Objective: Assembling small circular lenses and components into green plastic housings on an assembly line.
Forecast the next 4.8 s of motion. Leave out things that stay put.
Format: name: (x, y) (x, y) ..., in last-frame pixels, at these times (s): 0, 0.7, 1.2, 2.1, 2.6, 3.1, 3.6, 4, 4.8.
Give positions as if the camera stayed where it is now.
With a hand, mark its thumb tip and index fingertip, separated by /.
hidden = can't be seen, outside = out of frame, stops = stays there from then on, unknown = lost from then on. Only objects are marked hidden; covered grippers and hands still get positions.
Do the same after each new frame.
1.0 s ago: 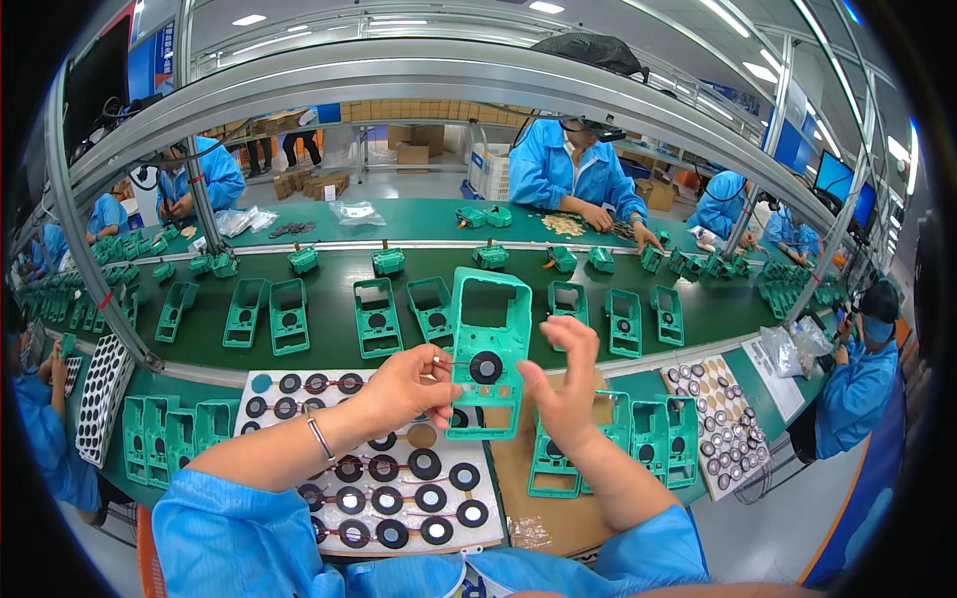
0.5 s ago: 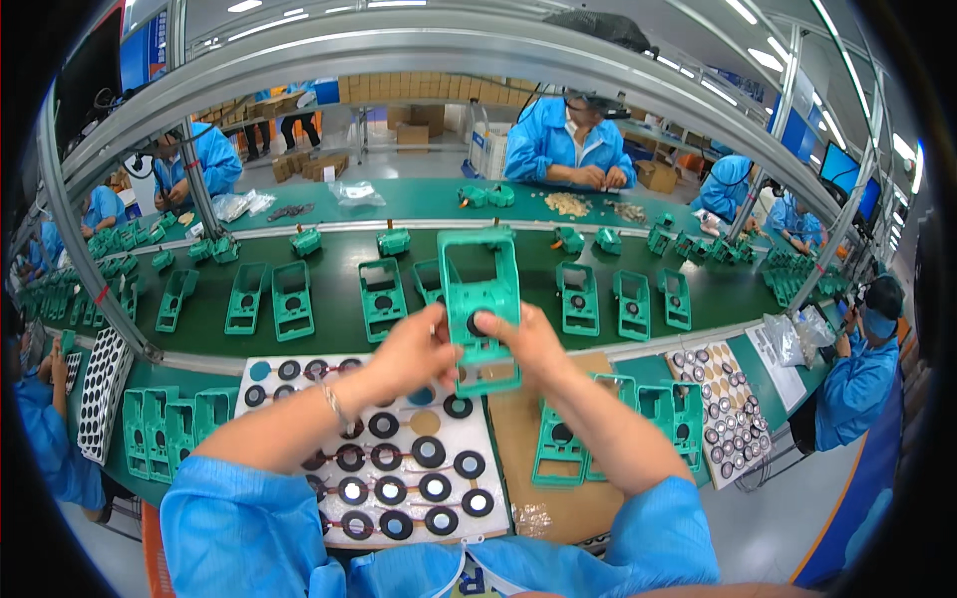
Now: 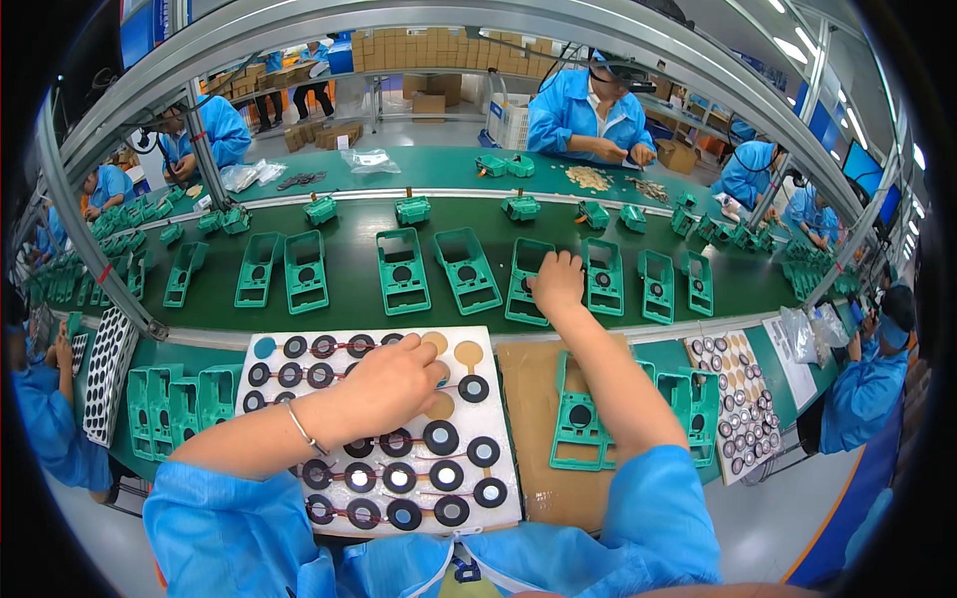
green plastic housing: (531, 281) (606, 289) stops
green plastic housing: (402, 271) (402, 271) (402, 271) (402, 271) (402, 271) (511, 271) (618, 398) (629, 459) (634, 466)
black round component with wires: (473, 389) (475, 387) (505, 370) (559, 318) (622, 296) (606, 292) (521, 356) (520, 365) (522, 371)
blue round backing film: hidden hidden (491, 366) (469, 379) stops
left hand: (436, 399)/(433, 385) (446, 375)/(442, 371) (460, 333)/(466, 345) (439, 357)/(436, 359) (491, 280)/(478, 288) (492, 265)/(487, 269) (489, 350)/(482, 344) (495, 369)/(491, 353) (492, 379)/(488, 356)
right hand: (533, 281)/(553, 271) (476, 398)/(466, 371) (492, 393)/(492, 355) (558, 330)/(555, 300) (626, 302)/(617, 281) (594, 308)/(599, 280) (519, 374)/(516, 354) (520, 385)/(515, 367) (526, 383)/(517, 363)

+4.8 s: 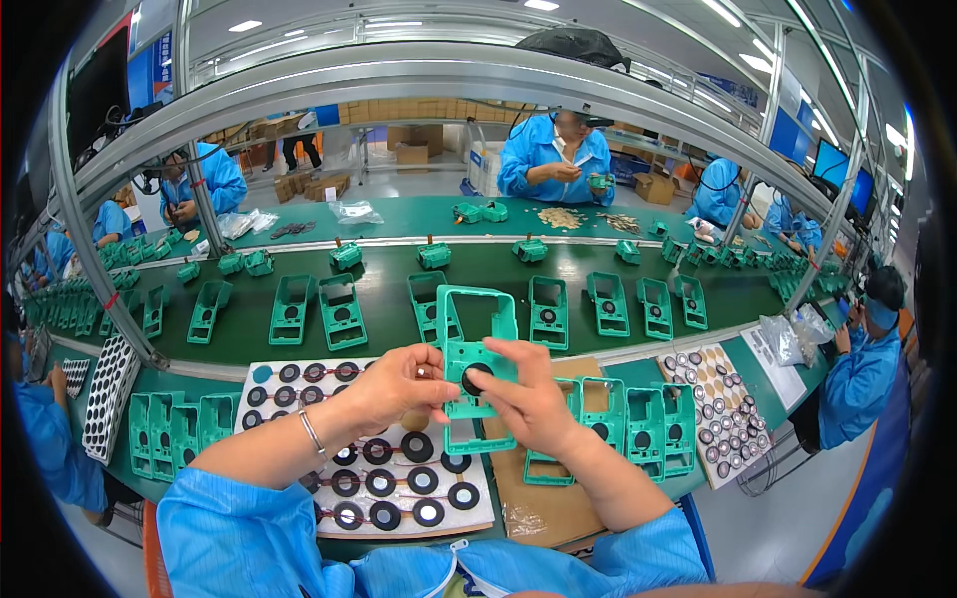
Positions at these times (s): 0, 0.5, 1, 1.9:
green plastic housing: (477, 368) (476, 360) (478, 352) (507, 314)
left hand: (456, 390)/(454, 373) (456, 396)/(453, 373) (461, 359)/(451, 361) (391, 375)/(389, 370)
right hand: (487, 394)/(475, 374) (499, 372)/(519, 341) (475, 362)/(470, 350) (488, 328)/(497, 313)

